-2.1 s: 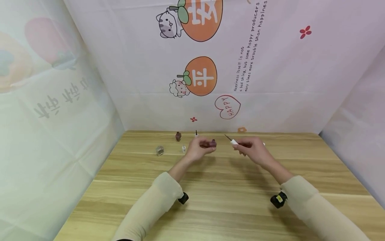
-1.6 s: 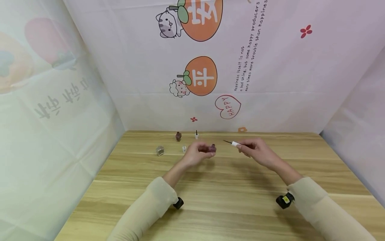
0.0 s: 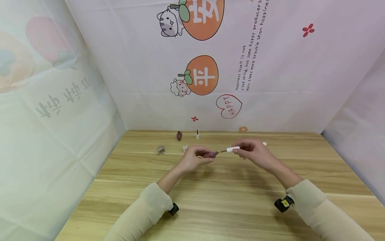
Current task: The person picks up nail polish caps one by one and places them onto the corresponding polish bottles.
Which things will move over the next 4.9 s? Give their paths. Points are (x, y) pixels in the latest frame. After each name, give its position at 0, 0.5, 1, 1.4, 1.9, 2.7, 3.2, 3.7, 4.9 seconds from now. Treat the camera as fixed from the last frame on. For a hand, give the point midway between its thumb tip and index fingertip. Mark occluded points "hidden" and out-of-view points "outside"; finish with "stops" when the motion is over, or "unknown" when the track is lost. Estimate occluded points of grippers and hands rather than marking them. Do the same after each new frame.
long white brush cap: (233, 149) (231, 150) (229, 152) (228, 152) (226, 154) (224, 156) stops
right hand: (237, 149) (235, 151) (234, 152) (232, 153) (229, 154) (233, 156) (232, 155) (234, 158) (231, 157)

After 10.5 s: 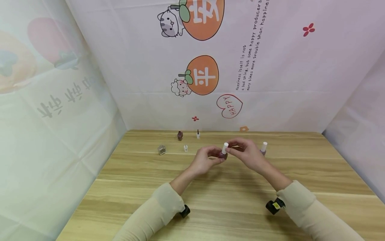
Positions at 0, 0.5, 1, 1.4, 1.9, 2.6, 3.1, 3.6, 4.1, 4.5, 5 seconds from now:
dark mauve nail polish bottle: (223, 155) (224, 152) (225, 148) (226, 144) (226, 140) (226, 135) (226, 135) (226, 136) stops
long white brush cap: (225, 148) (226, 145) (227, 140) (228, 137) (228, 132) (228, 128) (227, 127) (227, 129) stops
left hand: (228, 156) (229, 152) (230, 148) (231, 144) (231, 139) (230, 135) (230, 134) (230, 137) stops
right hand: (230, 148) (230, 144) (231, 140) (233, 136) (232, 131) (232, 126) (232, 126) (232, 129) stops

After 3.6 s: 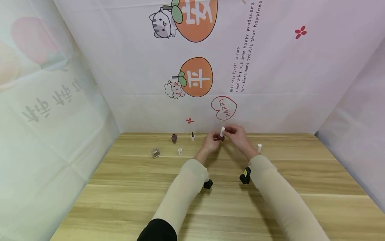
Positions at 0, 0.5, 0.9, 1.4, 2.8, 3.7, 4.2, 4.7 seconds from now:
left hand: (225, 138) (225, 139) (226, 139) (226, 141) (223, 141) (217, 149) (210, 159) (190, 167)
right hand: (227, 130) (227, 131) (227, 131) (227, 132) (233, 133) (231, 144) (229, 151) (220, 157)

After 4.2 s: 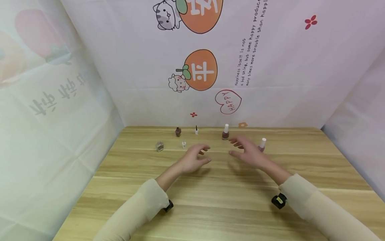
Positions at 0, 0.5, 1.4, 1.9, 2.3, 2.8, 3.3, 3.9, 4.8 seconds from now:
left hand: (214, 153) (194, 162) (161, 158) (156, 146) (159, 145) (161, 145) (163, 145) stops
right hand: (233, 146) (224, 152) (203, 150) (196, 144) (192, 143) (188, 143) stops

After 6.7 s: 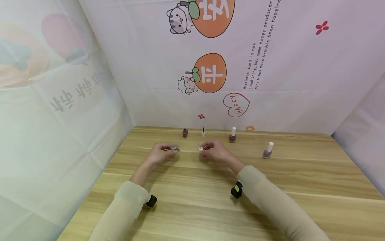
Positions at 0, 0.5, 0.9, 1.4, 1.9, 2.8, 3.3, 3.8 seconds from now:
clear glitter nail polish bottle: (175, 149) (181, 149) (187, 149) (191, 148) (193, 150) (197, 152) stops
short white brush cap: (201, 149) (205, 148) (211, 146) (215, 144) stops
left hand: (180, 150) (187, 151) (193, 151) (197, 151) (200, 153) (204, 154) stops
right hand: (204, 151) (208, 149) (213, 148) (218, 145) stops

